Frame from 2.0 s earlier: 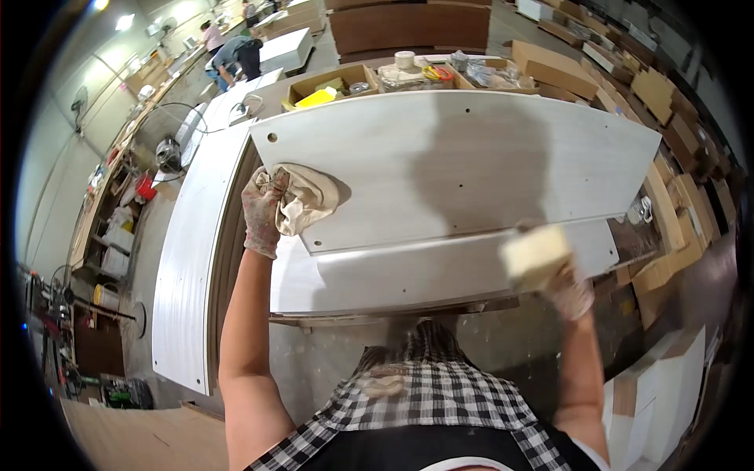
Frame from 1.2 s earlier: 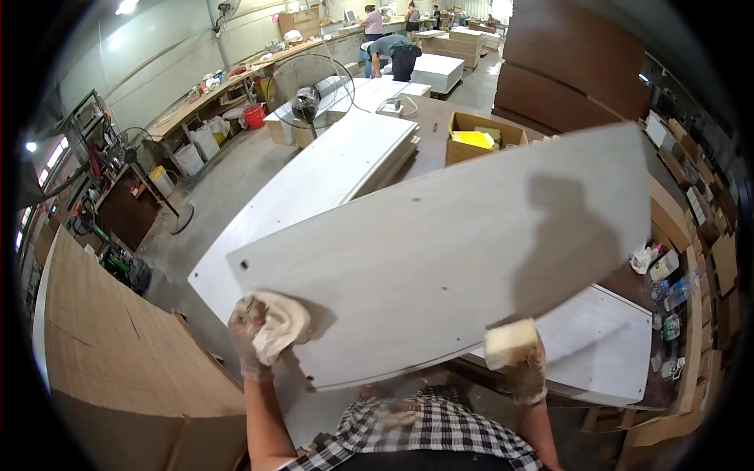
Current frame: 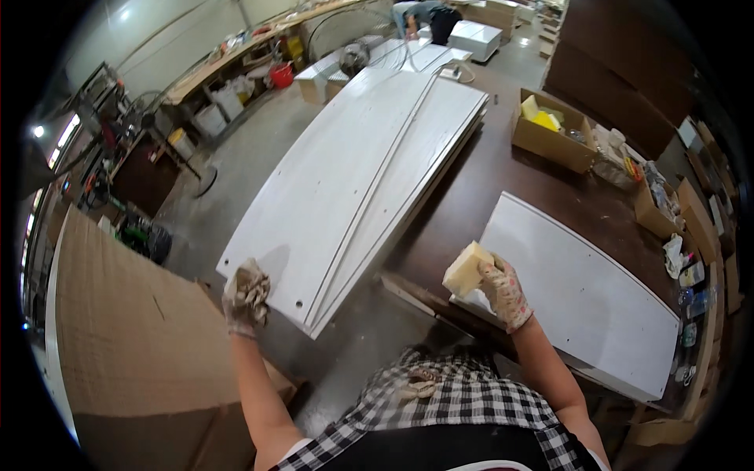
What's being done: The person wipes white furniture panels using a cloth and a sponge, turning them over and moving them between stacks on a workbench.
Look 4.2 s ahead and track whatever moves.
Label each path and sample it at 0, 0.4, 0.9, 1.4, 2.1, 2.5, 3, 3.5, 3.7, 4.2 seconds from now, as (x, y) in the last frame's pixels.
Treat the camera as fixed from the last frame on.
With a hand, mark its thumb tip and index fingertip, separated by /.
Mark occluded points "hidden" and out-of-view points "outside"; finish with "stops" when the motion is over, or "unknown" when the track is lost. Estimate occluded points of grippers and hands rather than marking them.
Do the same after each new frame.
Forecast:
beige cloth: (251, 288) (268, 330) (241, 340) (249, 346) (283, 211) (317, 183) (336, 170) (337, 172) (337, 171) (328, 166)
yellow sponge: (467, 270) (447, 304) (375, 264) (384, 277) (401, 289) (400, 297) (440, 232) (397, 209) (393, 211) (460, 200)
white furniture panel: (336, 177) (327, 208) (314, 219) (322, 212) (338, 210) (359, 189) (364, 194) (362, 201) (362, 202) (358, 196)
left hand: (245, 274)/(256, 269) (254, 317)/(267, 309) (223, 330)/(238, 322) (233, 336)/(248, 329) (264, 203)/(260, 202) (310, 169)/(306, 168) (323, 158)/(319, 156) (324, 159)/(320, 157) (325, 159)/(320, 157) (313, 148)/(307, 143)
right hand: (483, 260)/(472, 256) (453, 308)/(438, 286) (381, 274)/(385, 252) (391, 272)/(374, 245) (400, 295)/(410, 275) (399, 298)/(402, 285) (466, 226)/(456, 232) (399, 214)/(411, 199) (397, 217)/(409, 199) (476, 206)/(475, 194)

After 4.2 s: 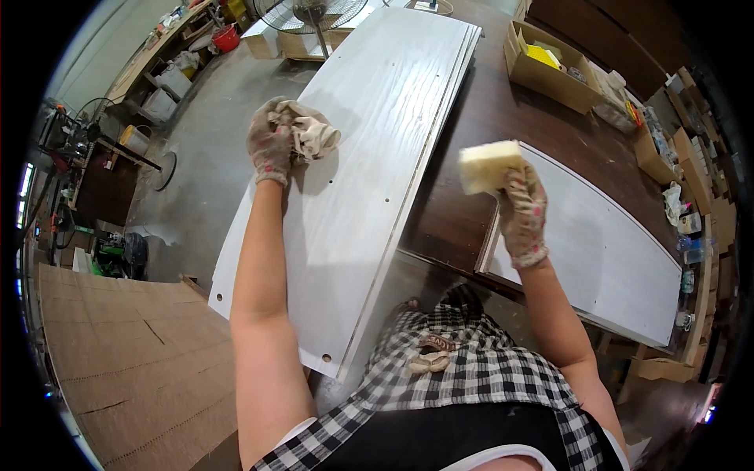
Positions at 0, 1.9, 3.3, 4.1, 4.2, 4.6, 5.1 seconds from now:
beige cloth: (309, 133) (338, 352) (257, 245) (589, 241) (580, 228) (559, 201) (575, 257)
yellow sponge: (490, 166) (491, 220) hidden (648, 249) (644, 247) (630, 209) (540, 141)
white furniture panel: (353, 165) (380, 101) stops
left hand: (286, 115)/(276, 111) (322, 354)/(323, 344) (226, 236)/(212, 212) (585, 222)/(591, 201) (575, 208)/(577, 188) (554, 187)/(552, 168) (573, 243)/(577, 230)
right hand: (513, 174)/(507, 158) (513, 215)/(496, 205) (438, 392)/(417, 362) (654, 253)/(653, 244) (651, 251)/(650, 242) (630, 213)/(634, 202) (539, 149)/(546, 131)

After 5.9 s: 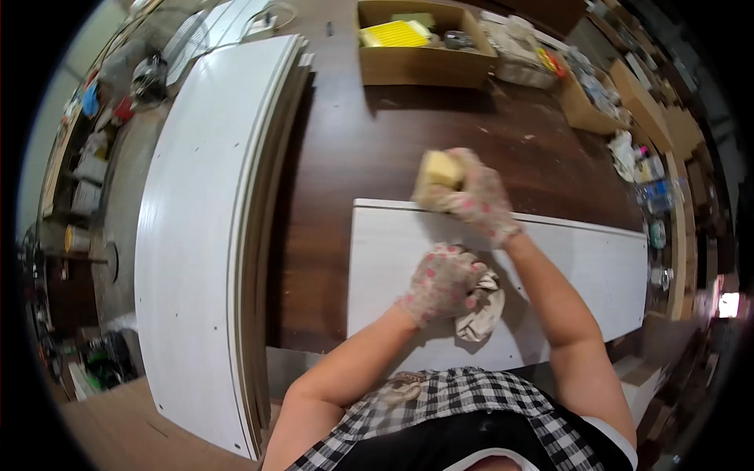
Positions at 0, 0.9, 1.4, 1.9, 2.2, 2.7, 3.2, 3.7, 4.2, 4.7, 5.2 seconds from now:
beige cloth: (481, 307) (536, 275) (545, 259) (600, 233) (635, 235) (488, 200) (344, 174) (348, 293) (374, 359) (390, 352) (415, 359)
yellow sponge: (438, 177) (599, 200) (649, 212) (652, 285) (645, 327) (635, 299) (530, 346) (406, 377) (401, 367) (412, 384) (515, 368)
left hand: (473, 297)/(474, 279) (529, 257)/(526, 250) (545, 245)/(541, 241) (608, 216)/(604, 210) (637, 226)/(630, 219) (482, 188)/(482, 179) (337, 164)/(330, 152) (323, 284)/(320, 280) (362, 346)/(357, 342) (394, 353)/(389, 348) (407, 355)/(400, 341)
right hand: (427, 190)/(445, 160) (593, 206)/(602, 198) (644, 216)/(650, 209) (654, 289)/(658, 283) (650, 330)/(649, 326) (637, 311)/(634, 297) (556, 337)/(526, 331) (407, 389)/(405, 364) (409, 379)/(407, 355) (419, 387)/(414, 367) (486, 378)/(509, 355)

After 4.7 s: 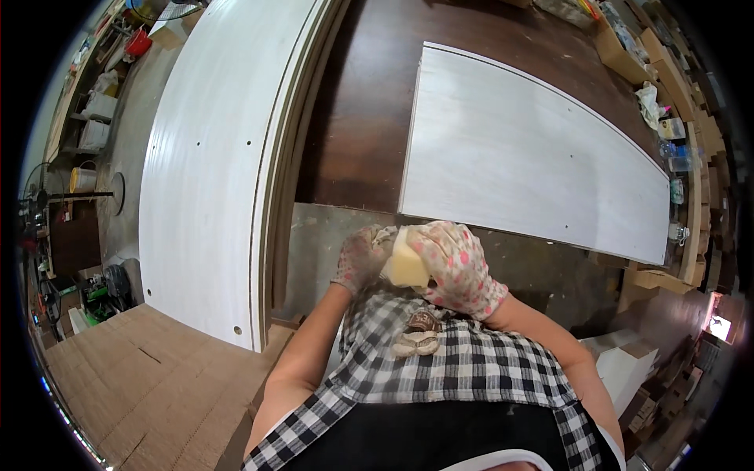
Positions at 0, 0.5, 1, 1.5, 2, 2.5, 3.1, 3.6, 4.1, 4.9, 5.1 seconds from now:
beige cloth: (385, 243) (413, 261) (432, 263) (480, 281) (603, 301) (599, 257) (575, 134) (644, 157) (640, 218) (387, 64) (571, 236)
yellow sponge: (405, 261) (536, 255) (574, 258) (565, 262) (624, 274) (654, 281) (619, 329) (627, 346) (633, 324) (642, 199) (615, 126)
left hand: (389, 242)/(385, 239) (404, 253)/(398, 237) (442, 248)/(431, 240) (480, 275)/(485, 264) (599, 288)/(611, 277) (592, 256)/(611, 232) (572, 144)/(570, 127) (639, 172)/(638, 153) (625, 224)/(638, 211) (380, 118)/(376, 93) (544, 238)/(560, 210)
right hand: (413, 271)/(409, 234) (499, 264)/(529, 235) (550, 257)/(581, 252) (562, 261)/(595, 256) (619, 275)/(638, 274) (650, 279)/(658, 284) (620, 329)/(619, 333) (629, 345)/(627, 347) (635, 326)/(637, 326) (647, 208)/(647, 199) (623, 138)/(617, 126)

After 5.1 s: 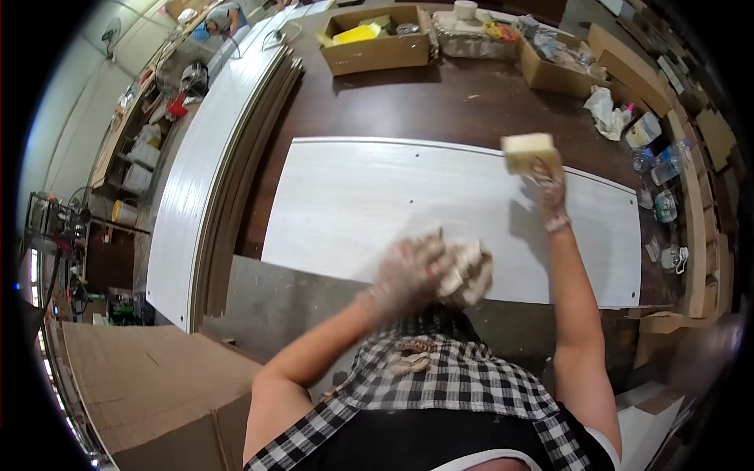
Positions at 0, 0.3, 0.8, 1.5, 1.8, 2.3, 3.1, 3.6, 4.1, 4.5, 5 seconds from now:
beige cloth: (464, 270) (474, 278) (481, 318) (486, 56) (490, 134) (482, 147) (532, 163) (545, 166) (451, 162) (349, 165) (231, 211)
yellow sponge: (529, 153) (507, 142) (591, 166) (679, 331) (631, 344) (610, 325) (606, 319) (608, 312) (552, 314) (430, 301) (293, 285)
white furniture panel: (454, 212) (454, 211) (455, 239) (492, 162) (485, 212) (491, 228) (493, 227) (496, 230) (484, 224) (466, 224) (484, 212)
left hand: (435, 273)/(442, 246) (451, 297)/(467, 270) (456, 319)/(474, 298) (473, 70)/(465, 49) (484, 138)/(478, 126) (476, 149)/(476, 137) (522, 169)/(529, 152) (534, 174)/(541, 157) (435, 173)/(444, 153) (338, 176)/(341, 156) (237, 220)/(231, 212)
right hand: (539, 162)/(534, 153) (508, 147)/(508, 138) (601, 190)/(605, 164) (681, 347)/(685, 327) (633, 357)/(635, 345) (604, 325)/(615, 326) (604, 314)/(625, 313) (595, 318)/(618, 313) (527, 314)/(554, 315) (414, 309)/(442, 292) (297, 302)/(292, 271)

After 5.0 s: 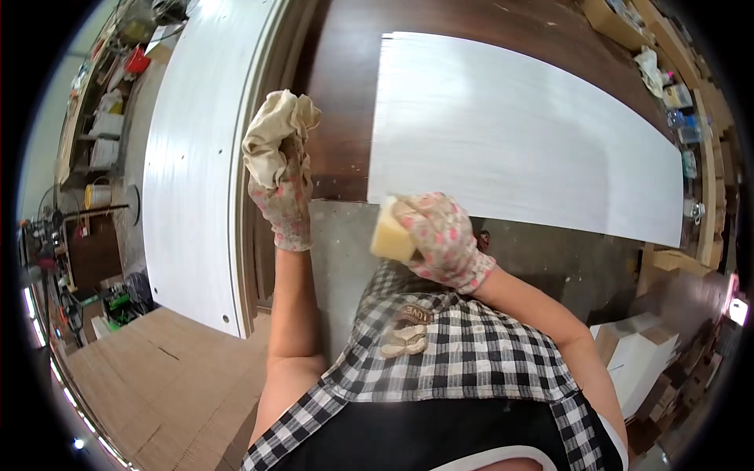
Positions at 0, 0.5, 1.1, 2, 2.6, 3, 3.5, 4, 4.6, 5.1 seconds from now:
beige cloth: (278, 132) (284, 165) (301, 166) (324, 136) (522, 170) (584, 182) (652, 188) (629, 238) (278, 209) (553, 256)
yellow sponge: (395, 231) (377, 235) (382, 226) (463, 230) (599, 238) (678, 257) (643, 303) (661, 283) (636, 154) (640, 219)
left hand: (292, 144)/(277, 134) (295, 184)/(280, 168) (312, 182)/(299, 167) (333, 177)/(315, 148) (522, 195)/(507, 151) (577, 192)/(582, 171) (644, 197)/(657, 181) (619, 238)/(634, 226) (296, 219)/(277, 205) (552, 260)/(547, 239)
right hand: (396, 253)/(397, 211) (393, 255)/(381, 218) (391, 246)/(388, 206) (473, 243)/(498, 226) (586, 244)/(612, 232) (673, 255)/(678, 261) (642, 304)/(644, 306) (660, 284)/(663, 283) (641, 169)/(641, 152) (643, 229)/(645, 213)

